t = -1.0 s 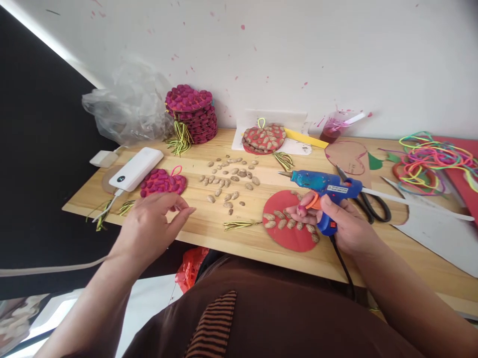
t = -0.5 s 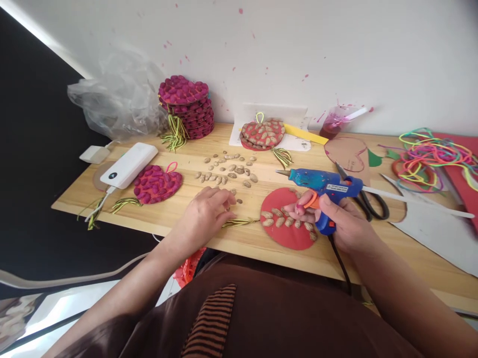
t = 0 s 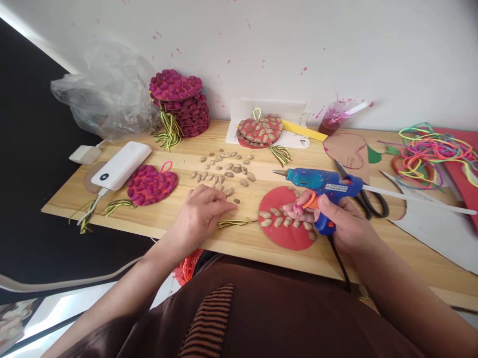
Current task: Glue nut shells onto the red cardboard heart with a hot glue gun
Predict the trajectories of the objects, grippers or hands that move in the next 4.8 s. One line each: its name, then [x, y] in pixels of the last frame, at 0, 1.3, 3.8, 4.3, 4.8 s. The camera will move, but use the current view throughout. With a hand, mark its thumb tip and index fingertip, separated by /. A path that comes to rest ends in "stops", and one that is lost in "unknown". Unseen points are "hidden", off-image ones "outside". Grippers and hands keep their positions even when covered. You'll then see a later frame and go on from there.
blue hot glue gun: [327, 184] [324, 186] hidden [357, 173] [357, 175]
left hand: [225, 207]/[236, 207] [167, 257]/[174, 255] unknown

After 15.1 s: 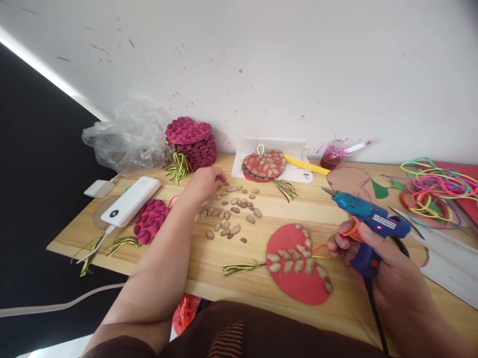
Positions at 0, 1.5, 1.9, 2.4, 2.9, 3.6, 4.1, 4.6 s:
left hand: [219, 182]/[225, 181] [224, 176]/[232, 179] [230, 177]/[233, 180] [232, 177]/[234, 180] [201, 225]/[195, 229] [181, 247]/[184, 249] [179, 296]/[168, 279] [177, 191]/[183, 176]

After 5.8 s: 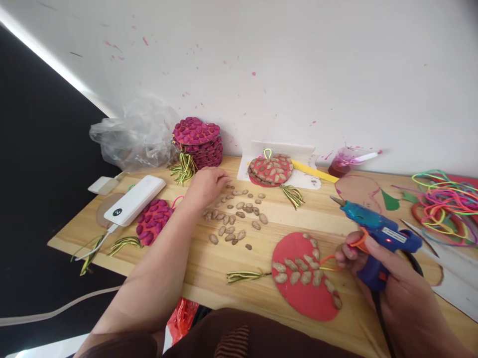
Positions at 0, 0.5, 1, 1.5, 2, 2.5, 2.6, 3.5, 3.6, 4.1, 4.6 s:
left hand: [227, 178]/[229, 181] [230, 183]/[233, 185] [222, 178]/[225, 177] [226, 180]/[229, 181] [226, 180]/[228, 181] [224, 175]/[222, 180] [220, 174]/[219, 179] [215, 189]/[215, 187] [215, 190]/[216, 188] [217, 189]/[213, 189] [210, 178]/[208, 186]

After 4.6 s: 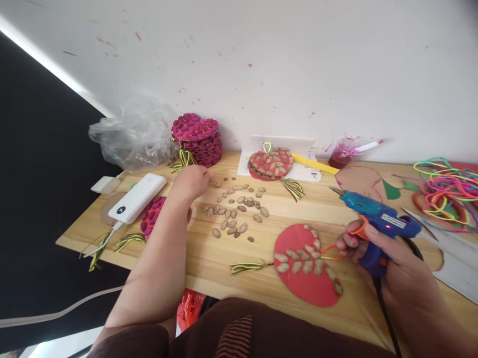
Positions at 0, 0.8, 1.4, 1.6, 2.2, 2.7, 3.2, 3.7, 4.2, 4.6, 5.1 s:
blue hot glue gun: [379, 216] [380, 214] [382, 215] [382, 215] [385, 217] [387, 211] [384, 210] [388, 209] [387, 209] [390, 210] [393, 210]
left hand: [211, 174]/[208, 182] [213, 169]/[213, 176] [211, 174]/[212, 182] [217, 171]/[211, 183] [216, 172]/[216, 179] [235, 183]/[240, 183] [232, 183]/[236, 185] [237, 187]/[237, 188] [237, 185]/[237, 186] [237, 178]/[238, 179] [244, 185]/[246, 186]
right hand: [360, 225]/[351, 228] [362, 225]/[354, 229] [361, 225]/[354, 228] [363, 224]/[354, 227] [364, 225]/[354, 227] [371, 220]/[359, 226] [363, 219]/[354, 223] [367, 220]/[358, 225] stops

